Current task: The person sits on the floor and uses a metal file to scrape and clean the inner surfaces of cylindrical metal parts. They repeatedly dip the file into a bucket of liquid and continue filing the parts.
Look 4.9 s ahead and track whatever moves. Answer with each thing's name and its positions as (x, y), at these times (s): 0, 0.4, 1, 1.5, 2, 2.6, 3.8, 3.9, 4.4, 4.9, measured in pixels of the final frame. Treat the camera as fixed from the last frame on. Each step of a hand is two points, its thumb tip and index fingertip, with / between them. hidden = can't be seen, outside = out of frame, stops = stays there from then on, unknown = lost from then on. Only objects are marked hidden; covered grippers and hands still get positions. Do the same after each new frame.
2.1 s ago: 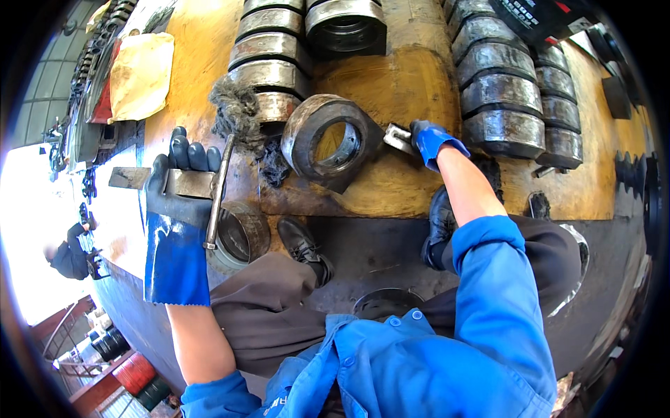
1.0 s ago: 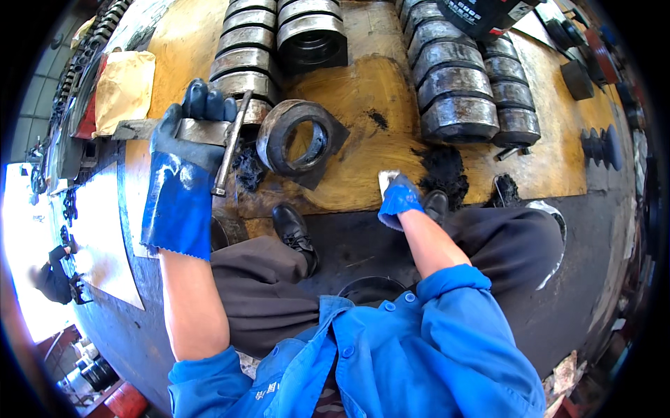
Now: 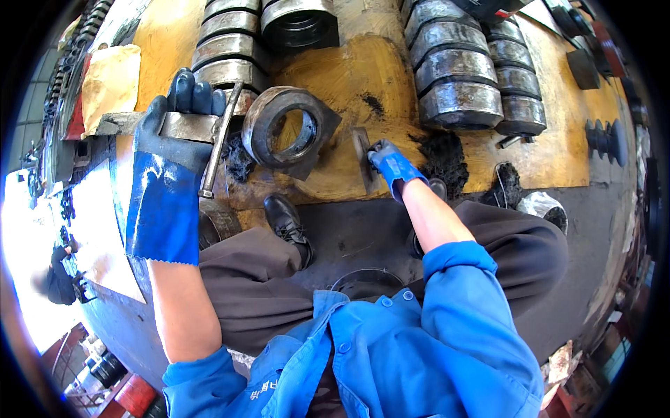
flat metal file with bolt T-handle: (173, 125) (179, 119) (179, 131) (176, 134) (188, 124) (196, 110) (189, 116) (188, 117) (187, 118) (192, 114)
rectangular metal trowel: (363, 157) (432, 154) (397, 181) (375, 129) (337, 115) (317, 104) (366, 107) (366, 112) (352, 155) (367, 141)
left hand: (147, 157)/(169, 126) (153, 149)/(174, 119) (157, 133)/(179, 106) (166, 104)/(187, 85) (181, 93)/(195, 82) (191, 82)/(207, 72) (177, 90)/(208, 69) (175, 90)/(209, 67) (178, 87)/(209, 66) (178, 87)/(214, 59)
right hand: (371, 153)/(374, 150) (438, 146)/(434, 148) (402, 179)/(400, 179) (381, 126)/(379, 128) (342, 108)/(341, 111) (330, 100)/(332, 105) (371, 102)/(370, 102) (373, 106)/(372, 107) (361, 149)/(361, 146) (373, 141)/(377, 133)

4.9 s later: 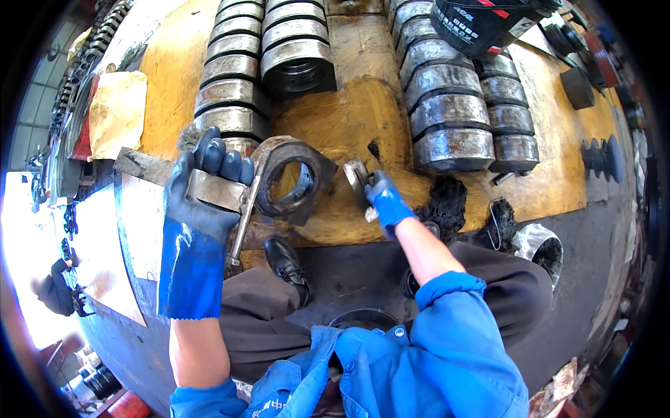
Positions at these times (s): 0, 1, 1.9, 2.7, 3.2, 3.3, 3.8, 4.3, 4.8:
flat metal file with bolt T-handle: (196, 184) (177, 201) (190, 193) (221, 192) (213, 210) (211, 221) (202, 219) (239, 222) (255, 210)
rectangular metal trowel: (361, 186) (373, 87) (527, 298) (480, 299) (474, 283) (472, 280) (465, 263) stops
left hand: (182, 158)/(213, 131) (165, 179)/(190, 155) (172, 183)/(188, 167) (215, 177)/(234, 168) (254, 200)/(250, 186) (264, 218)/(252, 197) (211, 212)/(224, 196) (241, 201)/(257, 197) (261, 196)/(276, 198)
right hand: (366, 186)/(371, 178) (374, 85)/(384, 82) (533, 292)/(538, 285) (483, 285)/(485, 279) (494, 276)/(496, 271) (493, 276)/(495, 270) (448, 290)/(449, 292) (489, 200)/(492, 205) (486, 174)/(491, 182)

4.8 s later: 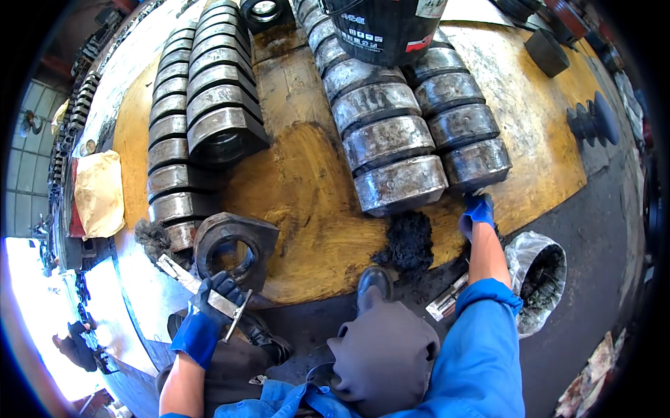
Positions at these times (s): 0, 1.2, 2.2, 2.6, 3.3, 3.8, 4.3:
flat metal file with bolt T-handle: (204, 289) (217, 279) (218, 271) (206, 279) (210, 323) (227, 327) (239, 300)
small steel hammer: (476, 192) (512, 213) (315, 262) (318, 279) (318, 275) (331, 281) (339, 277)
left hand: (208, 275)/(220, 277) (237, 267)/(239, 277) (225, 265)/(237, 268) (215, 274)/(228, 272) (187, 307)/(193, 302) (203, 311)/(205, 312) (220, 285)/(220, 300)
right hand: (467, 193)/(476, 200) (517, 215)/(519, 223) (336, 272)/(341, 275) (339, 290)/(345, 291) (327, 286)/(327, 291) (328, 287)/(329, 289) (326, 279)/(327, 279)

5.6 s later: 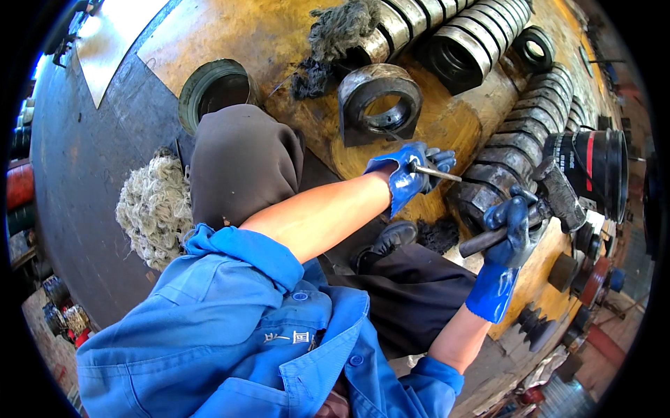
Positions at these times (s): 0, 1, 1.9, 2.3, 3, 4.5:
flat metal file with bolt T-handle: (427, 170) (444, 164) (430, 122) (434, 120) (430, 128) (432, 130)
small steel hammer: (536, 212) (497, 175) (489, 162) (465, 153) stops
left hand: (421, 147)/(437, 150) (427, 134)/(446, 135) (417, 130)/(427, 120) (414, 122)/(422, 111) (424, 119)/(431, 108) (419, 113)/(436, 110)
right hand: (518, 202)/(515, 190) (468, 166)/(470, 160) (456, 154)/(458, 149) (441, 154)/(442, 152) (443, 146)/(446, 142) (444, 146)/(444, 147)

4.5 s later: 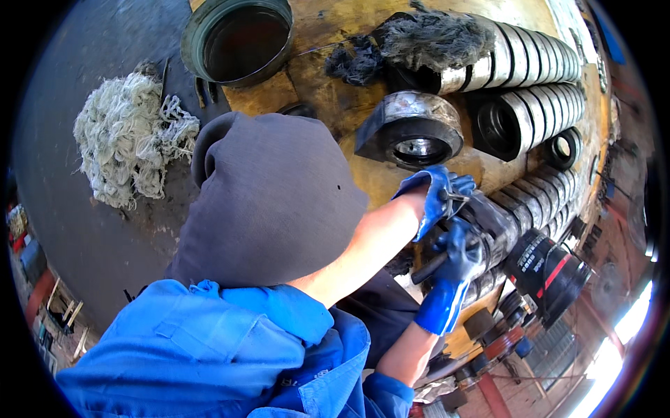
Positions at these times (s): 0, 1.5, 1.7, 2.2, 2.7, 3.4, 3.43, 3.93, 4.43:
flat metal file with bolt T-handle: (453, 195) (447, 193) (454, 195) (447, 196) (444, 230) (408, 200) (414, 210) (385, 174) (427, 204)
small steel hammer: (471, 230) (465, 227) (485, 238) (495, 248) (517, 343) (398, 328) (395, 328) (415, 309) (415, 309)
left hand: (453, 174)/(468, 179) (447, 173)/(460, 171) (446, 173)/(459, 171) (441, 172)/(450, 172) (445, 201)/(458, 206) (423, 197)/(430, 201) (424, 208)/(429, 210) (397, 180)/(399, 178) (444, 213)/(443, 213)
right hand: (459, 226)/(457, 222) (457, 228)/(458, 222) (466, 235)/(465, 226) (477, 243)/(476, 233) (532, 347)/(541, 329) (400, 321)/(397, 320) (397, 320)/(394, 319) (398, 309)/(397, 306) (454, 335)/(454, 331)

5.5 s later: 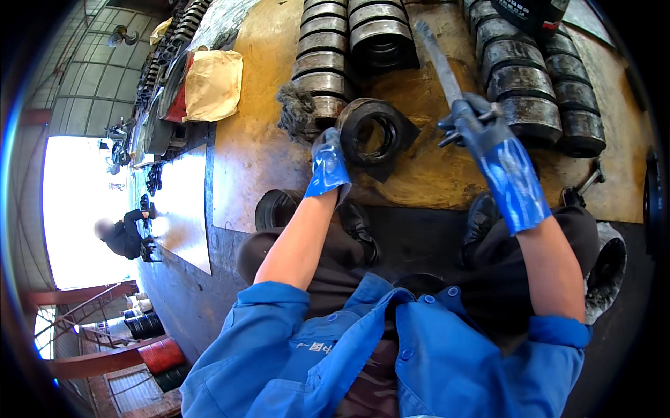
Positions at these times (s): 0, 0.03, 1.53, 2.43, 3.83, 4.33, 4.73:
flat metal file with bolt T-handle: (448, 82) (452, 79) (459, 86) (412, 163) (458, 85) (346, 47) (313, 77)
round steel bearing housing with flat base: (376, 136) (376, 136) (380, 140) (384, 141) (385, 158) stops
thin greasy metal ring: hidden hidden hidden hidden (262, 29) (209, 71) (205, 76)
left hand: (342, 129)/(353, 132) (336, 131)/(347, 133) (334, 138)/(335, 142) (349, 133)/(361, 131) (237, 50)/(258, 36) (240, 80)/(243, 48) (248, 71)/(259, 34)
right hand: (456, 103)/(450, 104) (461, 99)/(454, 99) (471, 106)/(464, 103) (420, 175)/(416, 175) (483, 114)/(477, 99) (408, 96)/(382, 74) (380, 113)/(358, 91)

